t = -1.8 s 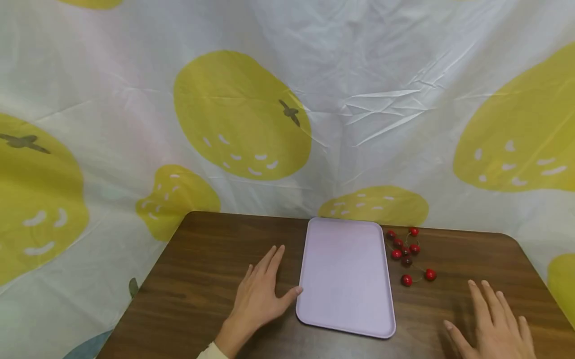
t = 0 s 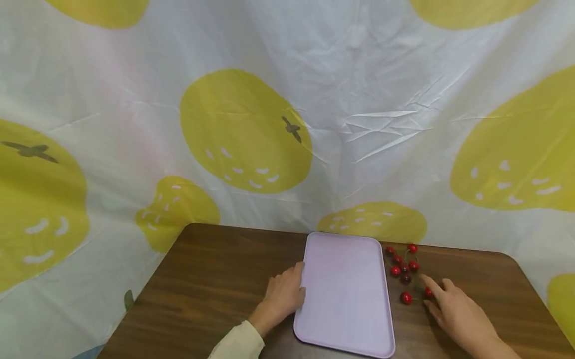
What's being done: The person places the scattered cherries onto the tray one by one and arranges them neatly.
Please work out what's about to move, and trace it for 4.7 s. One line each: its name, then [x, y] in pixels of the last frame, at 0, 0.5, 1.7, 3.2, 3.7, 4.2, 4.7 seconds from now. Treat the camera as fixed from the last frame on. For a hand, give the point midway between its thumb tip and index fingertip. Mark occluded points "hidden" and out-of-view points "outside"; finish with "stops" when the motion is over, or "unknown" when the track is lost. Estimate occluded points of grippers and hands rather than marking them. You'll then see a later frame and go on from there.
red cherry: [429, 292] [428, 294] hidden [332, 251] stops
right hand: [417, 283] [420, 288] [417, 276] [335, 248] [334, 248] stops

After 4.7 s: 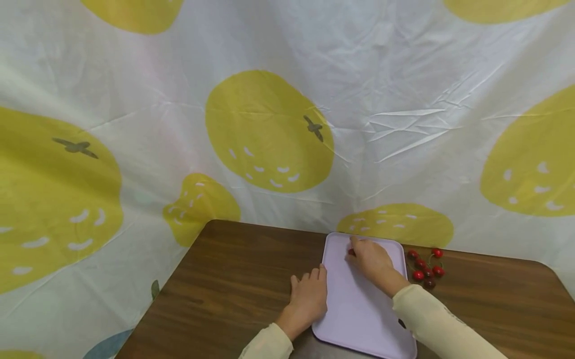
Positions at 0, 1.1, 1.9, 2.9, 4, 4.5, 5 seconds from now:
red cherry: [438, 271] [438, 271] [438, 271] [437, 268] hidden [391, 252] [373, 256]
right hand: [349, 248] [423, 249] [435, 261] [432, 266] [413, 250] [388, 250] [370, 255]

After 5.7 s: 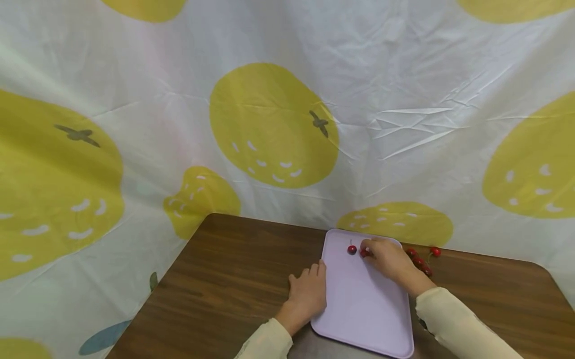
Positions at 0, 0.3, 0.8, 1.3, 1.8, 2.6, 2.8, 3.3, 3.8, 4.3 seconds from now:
dark red cherry: [426, 270] [426, 270] [426, 270] [426, 270] [426, 270] [426, 270] [426, 270] [425, 268] [428, 265] [410, 261]
right hand: [362, 251] [362, 249] [363, 247] [372, 249] [402, 246] [421, 262] [420, 264] [420, 264] [422, 260] [404, 250]

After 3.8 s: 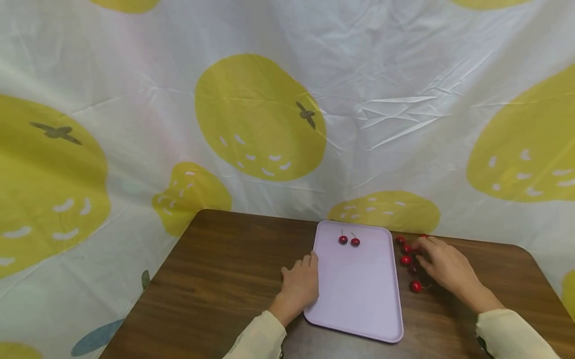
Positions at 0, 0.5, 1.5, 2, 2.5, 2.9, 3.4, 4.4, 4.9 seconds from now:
dark red cherry: [416, 252] [399, 249] [368, 243] stops
right hand: [411, 248] [393, 239] [366, 241] [366, 242] [366, 241] [377, 236] [401, 236] [402, 244] [400, 244]

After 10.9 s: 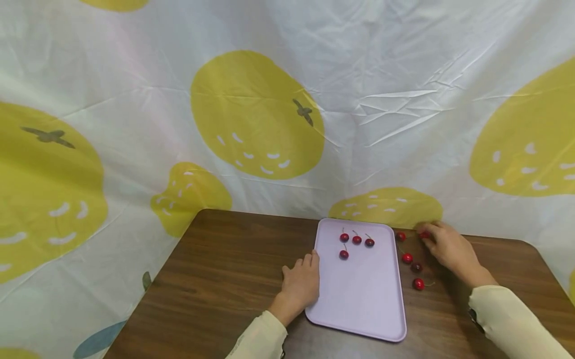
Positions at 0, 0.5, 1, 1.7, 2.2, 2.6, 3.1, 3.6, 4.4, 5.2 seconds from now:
red cherry: [425, 233] [413, 234] [383, 240] [365, 253] [360, 254] stops
right hand: [416, 233] [403, 231] [378, 238] [359, 253] [356, 254] [355, 255] [357, 255] [357, 257] [364, 237] [396, 227]

